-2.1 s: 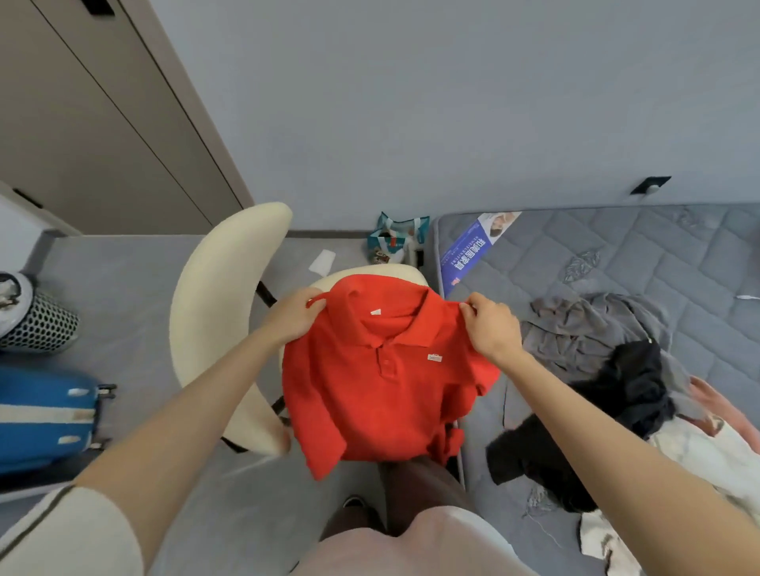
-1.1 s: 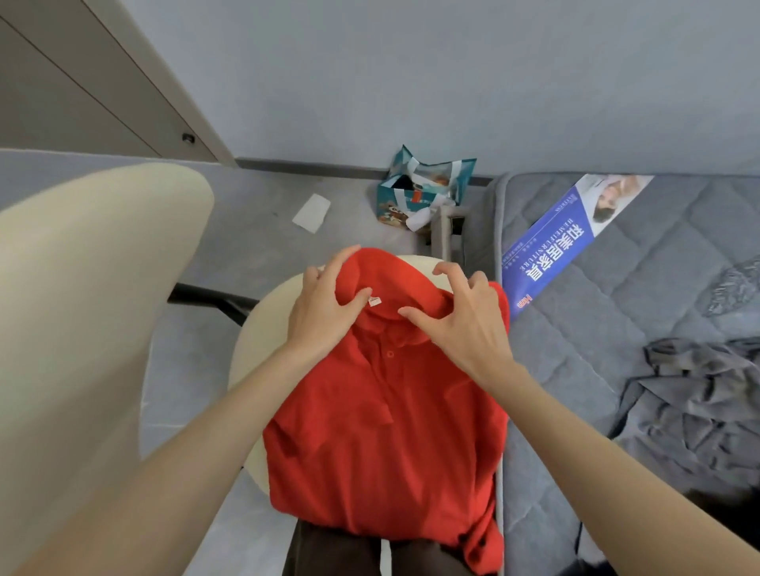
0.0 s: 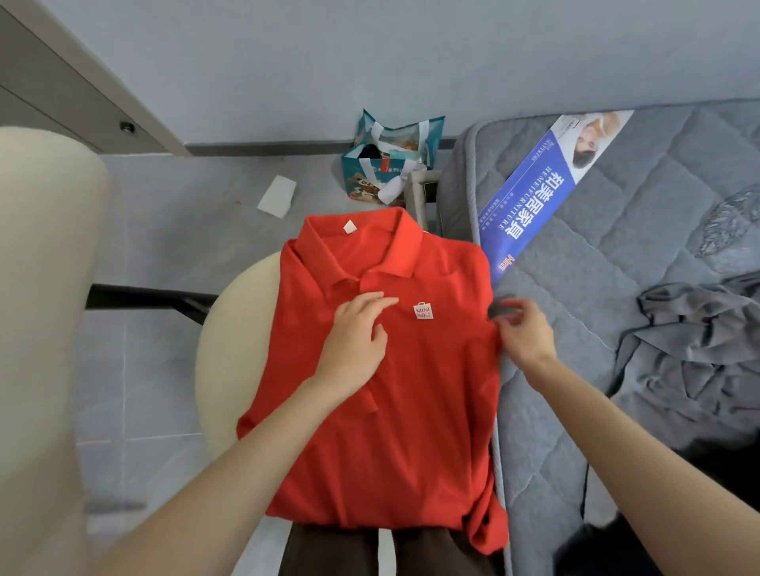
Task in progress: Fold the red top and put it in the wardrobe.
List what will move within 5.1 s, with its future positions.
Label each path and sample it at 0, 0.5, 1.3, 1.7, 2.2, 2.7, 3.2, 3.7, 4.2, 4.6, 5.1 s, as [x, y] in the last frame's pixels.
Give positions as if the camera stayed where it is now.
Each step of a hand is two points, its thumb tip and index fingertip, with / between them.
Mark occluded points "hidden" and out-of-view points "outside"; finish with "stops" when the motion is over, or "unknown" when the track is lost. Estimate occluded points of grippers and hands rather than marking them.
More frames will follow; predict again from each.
red polo shirt: [386, 386] [377, 395] [393, 386] [412, 388] [408, 396] [400, 399] [375, 403] [380, 390] [384, 386] [386, 377] [410, 384]
left hand: [374, 324]/[395, 295] [379, 338]/[402, 296] [444, 358]/[463, 318] [443, 362]/[461, 306] [348, 372]/[330, 343] [284, 405]/[290, 414] [267, 399]/[261, 388] [274, 408]/[261, 423] [424, 346]/[420, 329] [556, 409]/[559, 359] [565, 388]/[566, 376]
right hand: [503, 324]/[499, 306] [426, 345]/[436, 324] [542, 340]/[566, 345] [597, 334]/[599, 345] [465, 357]/[461, 346] [341, 331]/[352, 304] [268, 278]/[260, 265] [313, 322]/[304, 303] [519, 304]/[513, 296] [570, 316]/[575, 315] [609, 322]/[623, 329]

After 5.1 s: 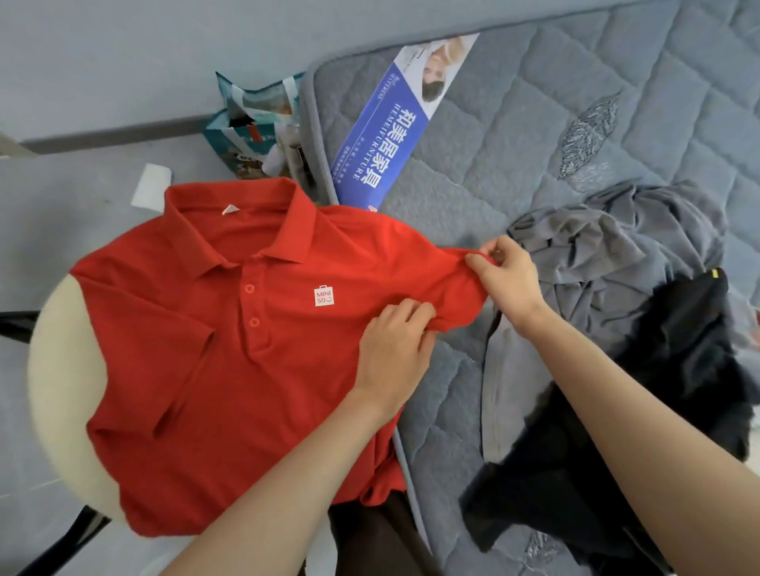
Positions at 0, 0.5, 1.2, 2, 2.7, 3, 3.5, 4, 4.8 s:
red polo shirt: [261, 362] [243, 373] [235, 381] [245, 369] [247, 376] [205, 373] [222, 394] [224, 399] [188, 349]
left hand: [432, 332]/[432, 320] [323, 378]/[314, 390] [181, 348]/[187, 314] [76, 284]/[65, 273] [161, 336]/[123, 257] [53, 275]/[58, 273] [26, 379]/[69, 363] [138, 407]/[177, 396] [15, 257]/[37, 237]
right hand: [469, 257]/[479, 260] [294, 285]/[280, 283] [367, 277]/[323, 234] [344, 239]/[360, 214] [301, 268]/[315, 239] [263, 216]/[266, 209] [310, 334]/[263, 307] [275, 349]/[264, 356] [272, 190]/[252, 170]

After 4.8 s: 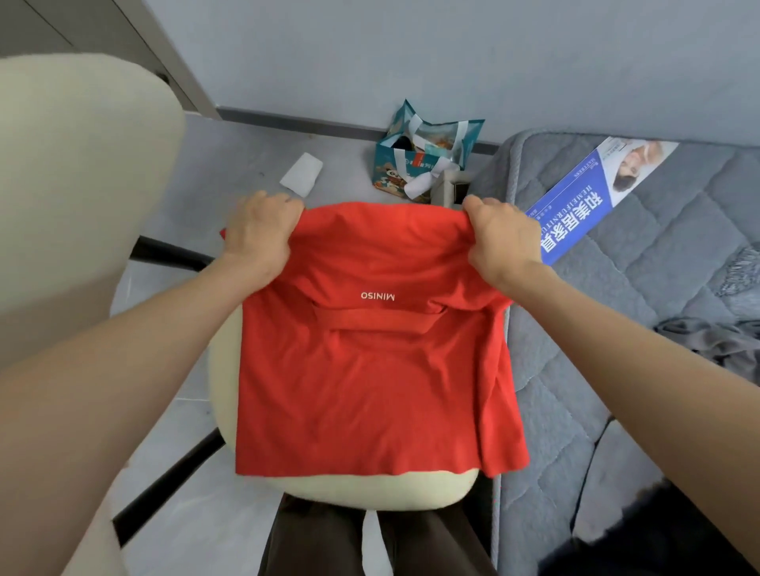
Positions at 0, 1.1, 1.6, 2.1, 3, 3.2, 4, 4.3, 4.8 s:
red polo shirt: [374, 344] [385, 360] [382, 360] [366, 363] [379, 343] [390, 262] [381, 351] [374, 341] [369, 337]
left hand: [274, 227]/[289, 215] [342, 390]/[354, 342] [367, 315]/[366, 275] [319, 338]/[303, 326] [338, 308]/[334, 301] [344, 246]/[322, 214] [349, 334]/[334, 333] [298, 314]/[308, 327] [346, 318]/[336, 283]
right hand: [488, 237]/[476, 215] [455, 411]/[442, 361] [419, 423]/[427, 375] [435, 383]/[398, 354] [413, 324]/[420, 299] [438, 261]/[443, 216] [420, 331]/[427, 319] [420, 301]/[433, 289] [379, 327]/[379, 284]

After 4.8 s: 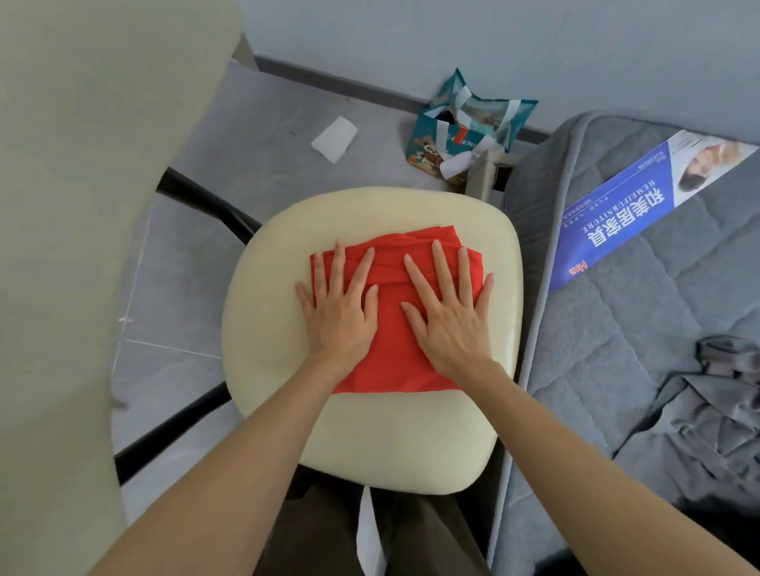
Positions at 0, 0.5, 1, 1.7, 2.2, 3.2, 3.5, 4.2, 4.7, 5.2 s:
red polo shirt: [394, 311] [397, 314] [414, 340] outside hidden hidden hidden hidden hidden hidden
left hand: [372, 288]/[366, 250] [351, 292]/[322, 272] [332, 292]/[333, 298] unknown
right hand: [407, 301]/[413, 256] [436, 295]/[471, 257] [483, 317]/[521, 277] unknown

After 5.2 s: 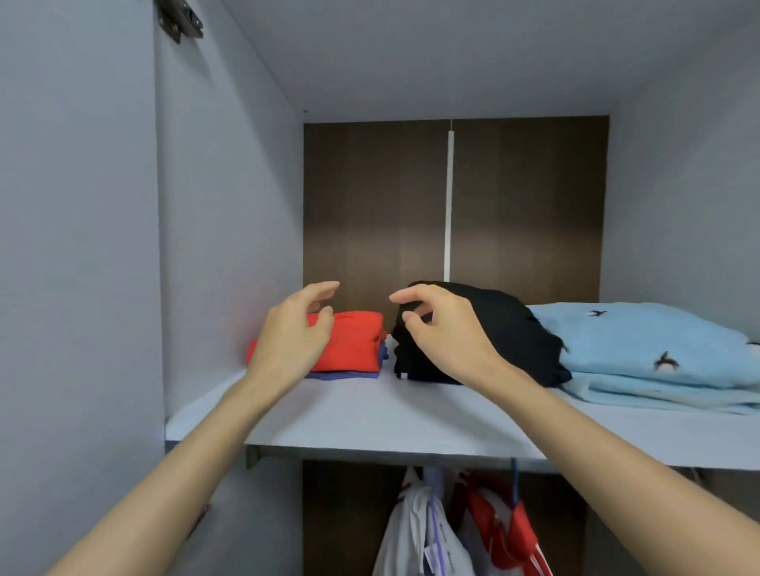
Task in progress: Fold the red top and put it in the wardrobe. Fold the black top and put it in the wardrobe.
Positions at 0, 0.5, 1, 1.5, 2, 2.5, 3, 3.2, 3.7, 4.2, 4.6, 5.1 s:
left hand: [323, 308]/[337, 281] [477, 446]/[490, 375] unknown
right hand: [409, 314]/[388, 297] [611, 475]/[571, 434] unknown

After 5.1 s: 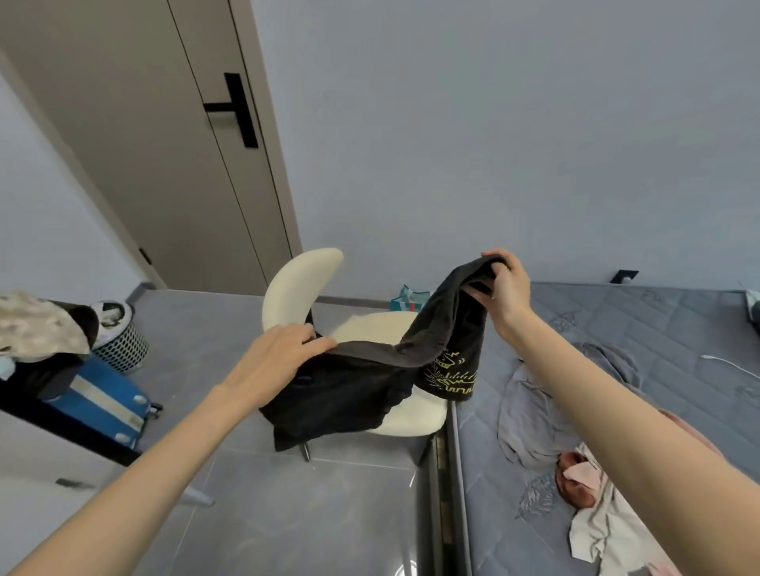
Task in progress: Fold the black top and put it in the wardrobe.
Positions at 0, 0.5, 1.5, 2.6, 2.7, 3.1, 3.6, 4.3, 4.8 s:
black garment with yellow print: [380, 368] [403, 437] [378, 384] [418, 374] [418, 389] [404, 425] [425, 411] [403, 233] [404, 295]
left hand: [305, 357]/[331, 342] [418, 372]/[407, 303] [401, 305]/[383, 305] [403, 351]/[359, 291] [407, 351]/[353, 289] [424, 367]/[418, 341] [415, 330]/[400, 316] [382, 188]/[376, 171] [382, 305]/[375, 291]
right hand: [491, 272]/[481, 256] [403, 321]/[421, 326] [401, 358]/[424, 334] [441, 308]/[458, 316] [442, 318]/[463, 324] [465, 402]/[456, 363] [482, 370]/[489, 355] [451, 195]/[448, 190] [441, 298]/[437, 297]

